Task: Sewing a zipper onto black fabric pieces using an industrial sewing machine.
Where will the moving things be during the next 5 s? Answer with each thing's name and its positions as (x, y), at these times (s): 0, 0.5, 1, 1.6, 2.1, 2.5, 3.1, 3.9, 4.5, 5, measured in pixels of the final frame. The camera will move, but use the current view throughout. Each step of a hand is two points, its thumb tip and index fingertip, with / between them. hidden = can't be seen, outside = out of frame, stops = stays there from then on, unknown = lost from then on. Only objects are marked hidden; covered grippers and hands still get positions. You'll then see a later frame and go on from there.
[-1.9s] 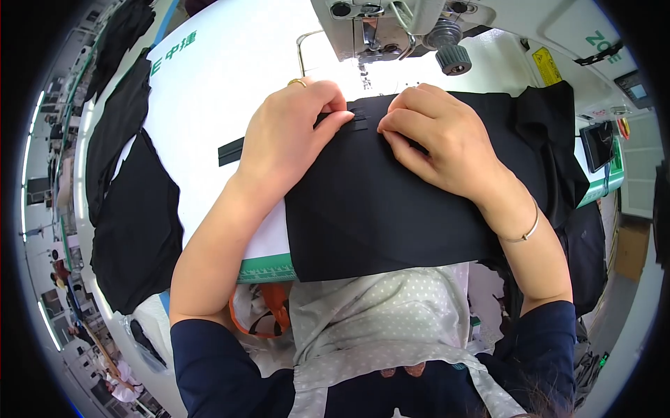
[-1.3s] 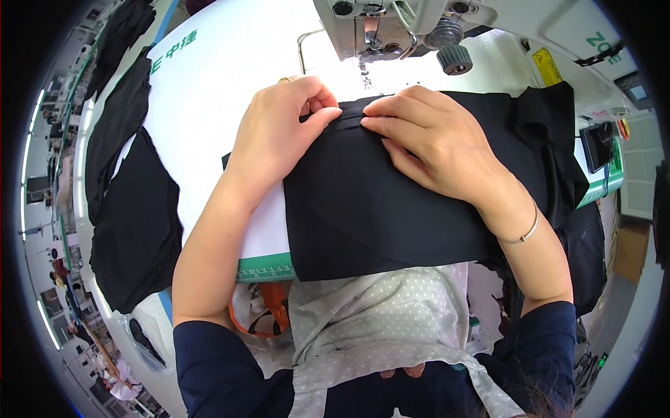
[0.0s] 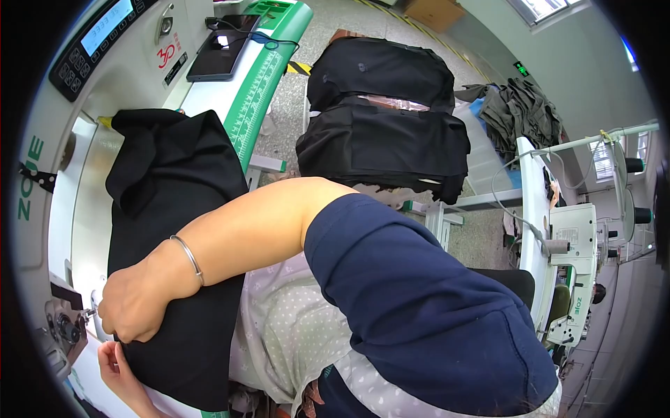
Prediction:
black fabric panel: (178, 225) (173, 225) (171, 223) (196, 298) (176, 328) (178, 327) (178, 325) (170, 313) (166, 305) (166, 302)
black zipper: hidden hidden (118, 340) (129, 337) (129, 354) (129, 354) (127, 352) (119, 350) stops
left hand: (113, 344)/(115, 345) (115, 344)/(116, 346) (115, 343)/(117, 346) (128, 344)/(126, 346) (126, 338)/(124, 340) (124, 337)/(122, 338) (125, 337)/(122, 337) (149, 334)/(120, 318) (144, 329)/(116, 313) (141, 327)/(118, 318)
right hand: (137, 336)/(135, 329) (139, 337)/(137, 328) (141, 337)/(137, 329) (143, 324)/(136, 323) (137, 319)/(130, 320) (143, 318)/(128, 323) (142, 317)/(128, 323) (133, 299)/(119, 305) (129, 294)/(113, 300) (129, 295)/(113, 299)

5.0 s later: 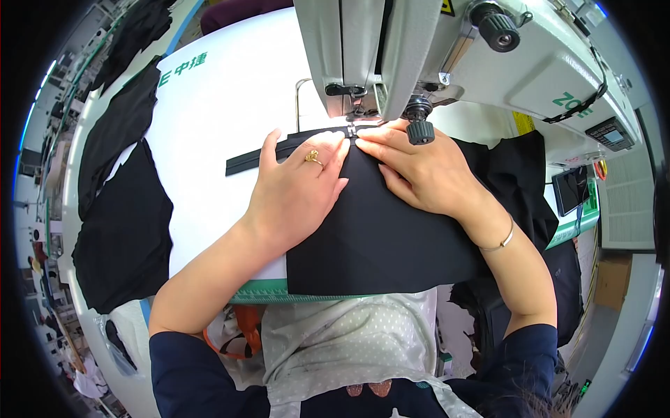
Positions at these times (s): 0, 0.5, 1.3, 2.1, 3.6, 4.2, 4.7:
black fabric panel: (396, 219) (393, 220) (392, 221) (394, 213) (393, 213) (321, 191) (323, 219)
black zipper: (295, 144) (258, 151) (253, 152) (288, 134) (292, 134) (320, 101) (359, 127)
left hand: (339, 180)/(340, 148) (336, 149)/(339, 142) (336, 143)/(336, 139) (325, 156)/(341, 137) (333, 155)/(341, 140) (266, 119)/(298, 77) (305, 187)/(301, 131)
right hand: (383, 168)/(369, 145) (381, 176)/(369, 151) (377, 182)/(370, 153) (384, 164)/(374, 143) (391, 160)/(369, 137) (329, 233)/(344, 179) (341, 310)/(350, 243)

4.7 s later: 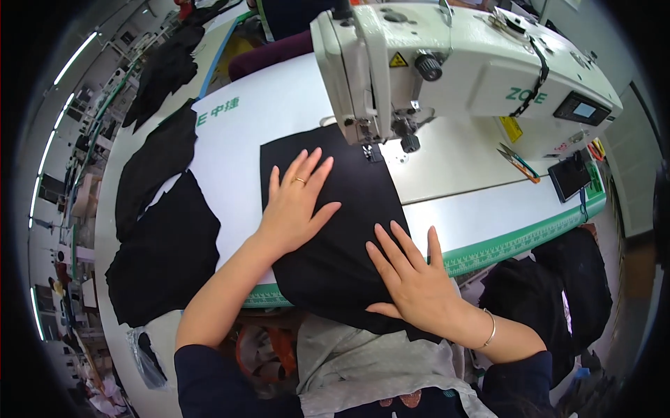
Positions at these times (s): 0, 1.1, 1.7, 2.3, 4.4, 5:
black fabric panel: (351, 230) (363, 250) (361, 246) (361, 250) (361, 262) (337, 234)
orange and teal thread snips: (519, 164) (459, 150) (405, 165) (390, 163) (383, 161) (444, 131)
left hand: (334, 206)/(327, 160) (368, 204)/(376, 173) (370, 200)/(368, 165) (374, 198)/(369, 163) (373, 209)/(382, 176) (345, 112)/(352, 104)
right hand: (371, 310)/(375, 247) (476, 168)/(473, 153) (414, 175)/(418, 168) (412, 171)/(412, 172) (400, 172)/(398, 165) (436, 142)/(442, 128)

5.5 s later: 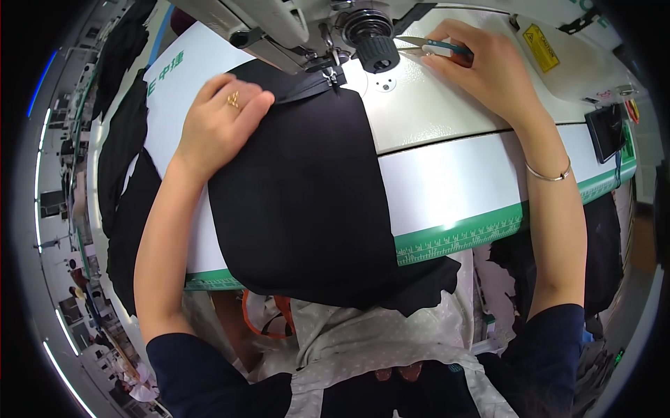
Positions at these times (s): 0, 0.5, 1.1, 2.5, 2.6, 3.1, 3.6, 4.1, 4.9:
black fabric panel: (309, 193) (309, 193) (309, 193) (309, 193) (309, 193) (309, 192) (313, 186) (310, 179) (317, 190)
black zipper: (291, 90) (329, 101) (338, 145) (341, 151) (341, 147) (345, 142) (348, 132) (345, 113) (349, 116)
orange and teal thread snips: (440, 48) (434, 50) (467, 47) stops
left hand: (258, 106)/(266, 96) (338, 160)/(340, 156) (339, 207)/(342, 198) (358, 240)/(353, 239) (359, 241)/(355, 239) (342, 215)/(353, 161) (340, 194)/(357, 147) (329, 158)/(350, 123) (320, 98)/(313, 98)
right hand: (431, 61)/(437, 44) (424, 61)/(432, 43) (431, 155)/(451, 138) (401, 235)/(369, 214) (400, 231)/(367, 220) (386, 231)/(374, 223) (385, 219)/(380, 212) (385, 188)/(377, 183) (379, 185)/(375, 181)

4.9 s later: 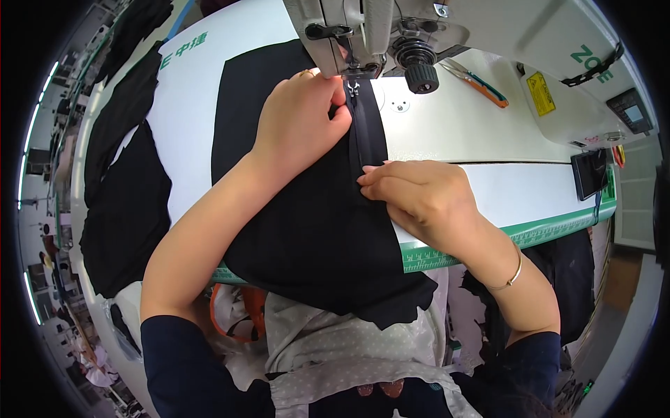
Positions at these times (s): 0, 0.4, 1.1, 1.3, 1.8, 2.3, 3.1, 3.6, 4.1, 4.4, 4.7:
black fabric panel: (314, 193) (315, 195) (316, 193) (313, 192) (314, 181) (314, 174) (311, 176) (312, 174) (312, 173) (306, 165) (305, 164)
black zipper: (361, 127) (360, 129) (359, 131) (359, 130) (354, 109) (354, 113) (354, 113) (351, 95) (351, 102) (356, 99) (359, 98)
left hand: (335, 107)/(330, 104) (329, 100)/(317, 103) (330, 198)/(356, 146) (330, 198)/(359, 147) (323, 164)/(353, 117) (339, 163)/(353, 146) (344, 159)/(350, 151) (345, 127)/(349, 122) (343, 134)/(345, 130) (345, 130)/(352, 124) (346, 119)/(349, 114)
right hand: (379, 196)/(377, 191) (376, 195)/(378, 192) (381, 199)/(377, 191) (384, 198)/(379, 188) (379, 164)/(373, 156) (397, 170)/(386, 154) (393, 177)/(382, 151) (390, 158)/(383, 125) (389, 172)/(377, 141) (388, 164)/(378, 131) (387, 160)/(378, 122)

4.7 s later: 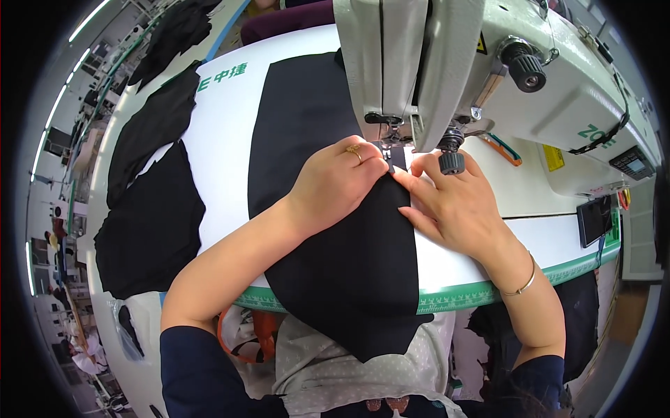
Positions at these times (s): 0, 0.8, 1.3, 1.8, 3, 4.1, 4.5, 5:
black fabric panel: (337, 211) (346, 211) (344, 213) (342, 211) (341, 211) (304, 176) (298, 132) (300, 131)
black zipper: (389, 154) (383, 156) (383, 155) (390, 151) (388, 148) (394, 147) (410, 149) (415, 151)
orange and teal thread snips: (501, 147) (501, 147) (501, 147) (501, 147) hidden hidden (465, 153) (478, 153)
left hand: (376, 172)/(380, 168) (371, 179)/(371, 178) (372, 173)/(374, 170) (370, 170)/(372, 168) (368, 181)/(374, 170) (294, 218)/(330, 158) (349, 178)/(350, 134) (363, 156)/(364, 153)
right hand: (409, 212)/(405, 178) (411, 219)/(403, 185) (409, 217)/(403, 183) (408, 208)/(403, 175) (463, 160)/(466, 135) (423, 93)/(440, 83) (444, 146)/(459, 137) (457, 147)/(469, 135)

